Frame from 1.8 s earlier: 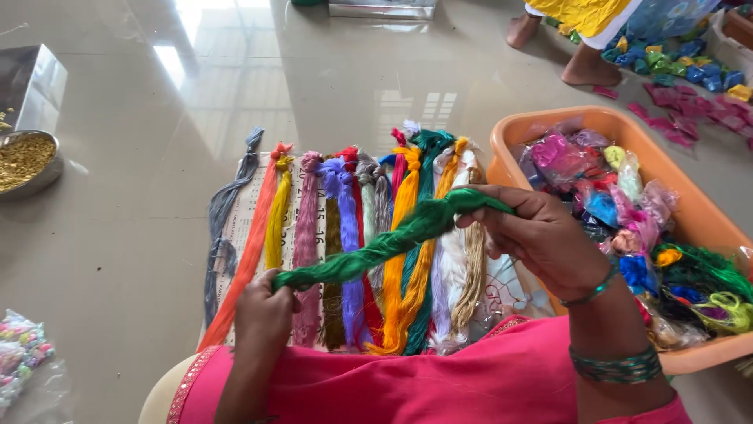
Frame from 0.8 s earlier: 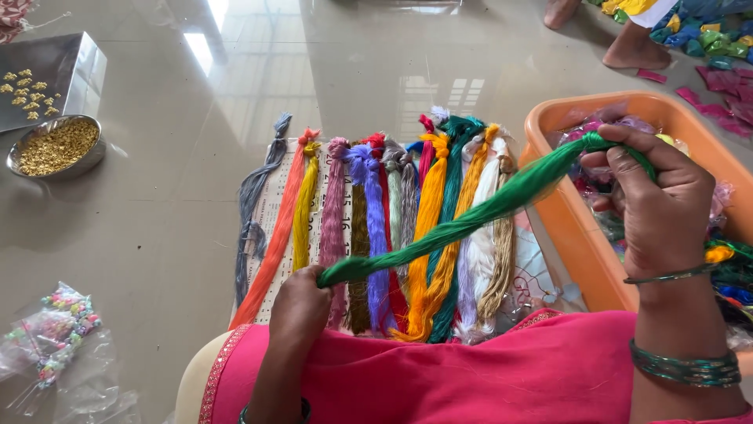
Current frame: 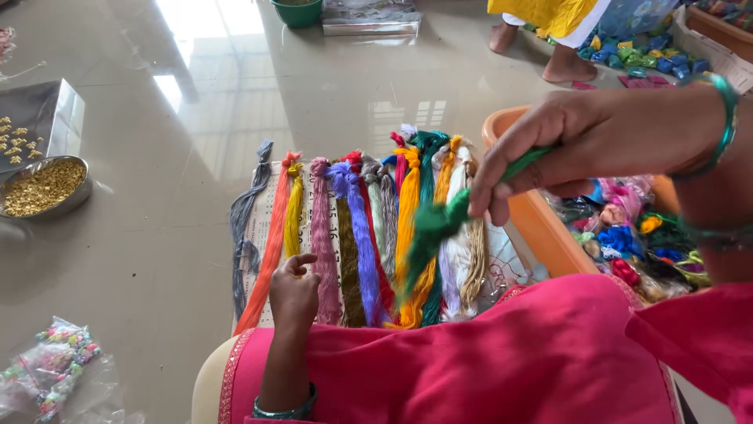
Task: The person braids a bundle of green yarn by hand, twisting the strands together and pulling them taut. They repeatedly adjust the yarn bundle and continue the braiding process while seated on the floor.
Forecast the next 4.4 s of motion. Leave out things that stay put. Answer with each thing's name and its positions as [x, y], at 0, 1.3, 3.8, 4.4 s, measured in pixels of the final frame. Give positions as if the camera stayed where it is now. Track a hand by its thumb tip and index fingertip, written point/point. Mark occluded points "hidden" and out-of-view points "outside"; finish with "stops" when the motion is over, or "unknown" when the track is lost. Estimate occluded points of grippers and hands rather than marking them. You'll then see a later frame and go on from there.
green yarn bundle: [433, 230] [419, 273] [461, 139] [434, 176]
left hand: [318, 276]/[315, 260] [322, 259]/[327, 245] [380, 276]/[361, 247] [359, 266]/[359, 250]
right hand: [504, 177]/[474, 194] [472, 222]/[445, 237] outside [526, 87]/[516, 85]

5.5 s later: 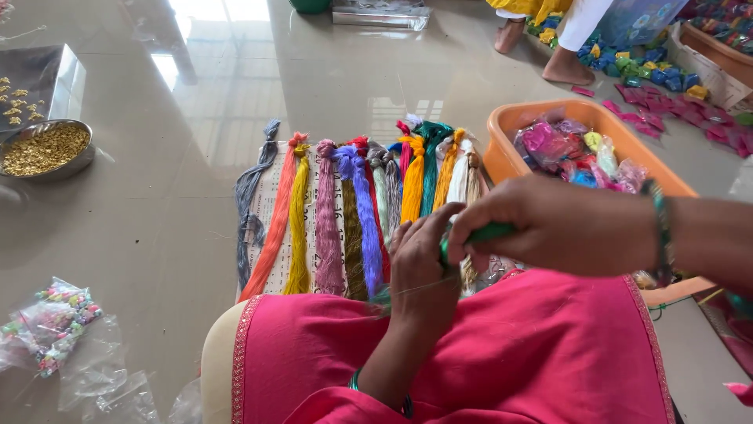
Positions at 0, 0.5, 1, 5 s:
green yarn bundle: [471, 239] [467, 142] hidden [531, 206]
left hand: [461, 244]/[449, 201] [393, 236]/[391, 213] [394, 242]/[387, 230] [19, 317]/outside

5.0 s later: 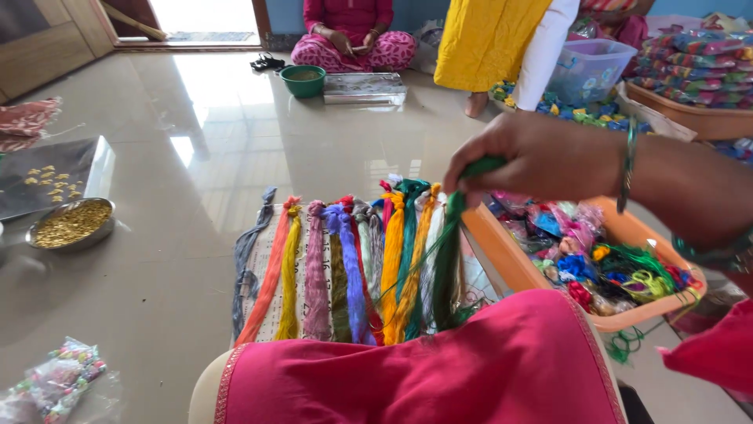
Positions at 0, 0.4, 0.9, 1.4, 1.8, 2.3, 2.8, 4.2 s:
green yarn bundle: [447, 250] [428, 258] [418, 250] [478, 259] [422, 260] [409, 250] [353, 326] [362, 314]
left hand: [45, 332]/[23, 239] [456, 278]/[441, 224] [319, 290]/[305, 284] [319, 324]/[305, 252] [438, 306]/[418, 146] [418, 261]/[430, 269] [354, 266]/[367, 272] [374, 274]/[373, 273]
right hand: [459, 189]/[444, 189] [497, 242]/[468, 278] [597, 185]/[551, 202] [564, 186]/[530, 195] [501, 237]/[455, 246] [491, 239]/[451, 249] [430, 207]/[418, 196] [399, 236]/[388, 225]

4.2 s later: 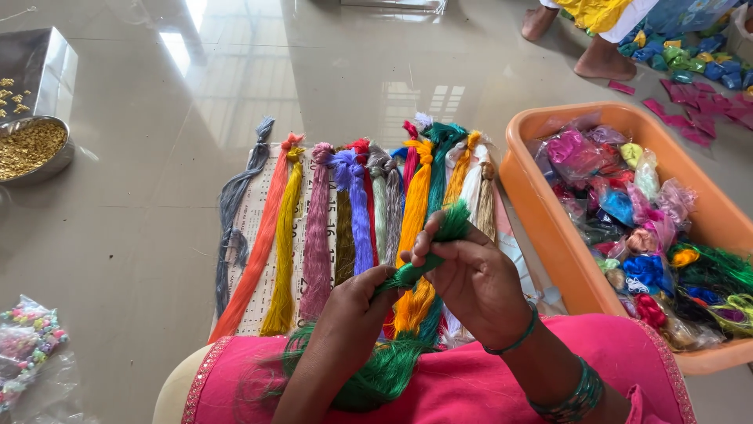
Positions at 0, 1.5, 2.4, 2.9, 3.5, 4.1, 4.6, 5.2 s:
green yarn bundle: [382, 353] [372, 362] [375, 364] [377, 365] [373, 365] [371, 367] stops
left hand: [402, 288]/[398, 281] [377, 276]/[386, 281] [379, 275]/[382, 272] [383, 277]/[387, 275] [384, 269]/[381, 246] [379, 275]/[380, 265] [373, 265]/[386, 269] [366, 256]/[385, 263]
right hand: [444, 242]/[430, 225] [409, 259]/[404, 239] [386, 272]/[392, 249] [389, 271]/[395, 259] [391, 274]/[400, 261] [388, 288]/[394, 273] [401, 270]/[398, 262] [401, 273]/[402, 264]

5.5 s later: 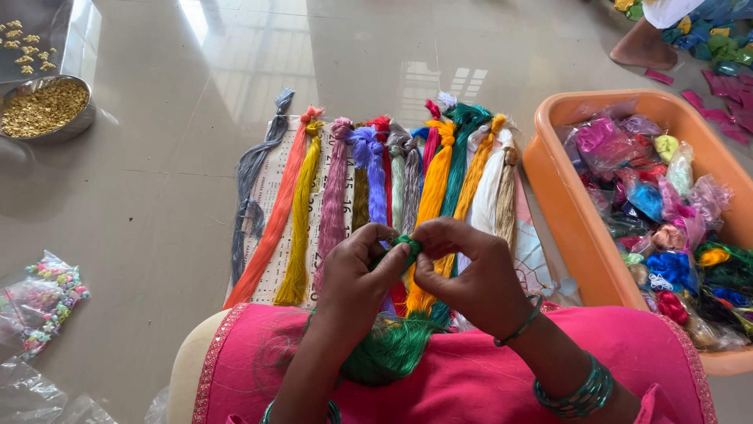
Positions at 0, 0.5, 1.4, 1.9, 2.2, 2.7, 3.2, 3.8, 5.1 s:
left hand: [405, 247]/[399, 248] [404, 247]/[404, 247] [402, 241]/[404, 245] [408, 242]/[403, 240] [407, 233]/[414, 234] [395, 230]/[405, 233] [396, 237]/[403, 245] [401, 235]/[404, 242] [402, 240]/[398, 250]
right hand: [420, 261]/[418, 237] [418, 261]/[425, 244] [429, 255]/[419, 239] [414, 255]/[422, 247] [429, 244]/[432, 235] [429, 252]/[416, 236] [423, 263]/[423, 243] [418, 265]/[419, 246] [413, 264]/[411, 231]

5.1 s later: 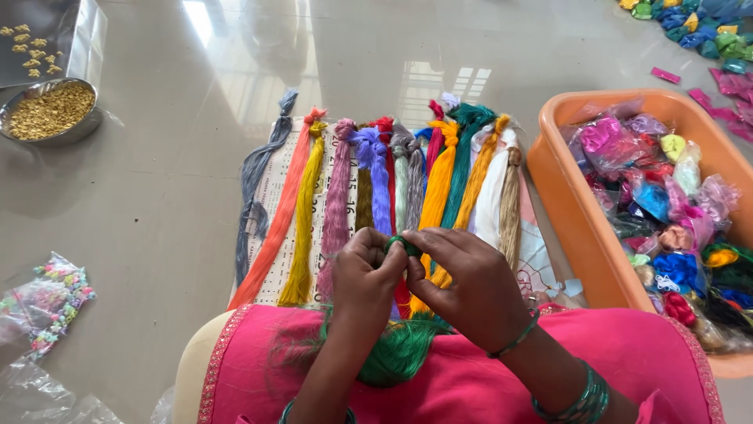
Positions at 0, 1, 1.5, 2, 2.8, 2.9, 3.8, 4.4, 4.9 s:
green yarn bundle: [394, 347] [391, 346] [394, 336] [392, 338] [395, 336] [395, 336] [409, 283] [395, 335] [424, 333]
left hand: [401, 243]/[397, 253] [395, 238]/[402, 244] [398, 237]/[407, 244] [413, 247]/[417, 253] [415, 252]/[423, 255] [416, 253]/[426, 257] [434, 296]/[436, 288] [426, 283]/[415, 291] [459, 308]/[462, 296]
right hand: [412, 267]/[409, 234] [419, 263]/[410, 230] [468, 230]/[448, 220] [442, 244]/[446, 236] [485, 205]/[461, 241] [480, 204]/[461, 242] [556, 178]/[514, 201] [424, 319]/[400, 232] [499, 270]/[477, 256]

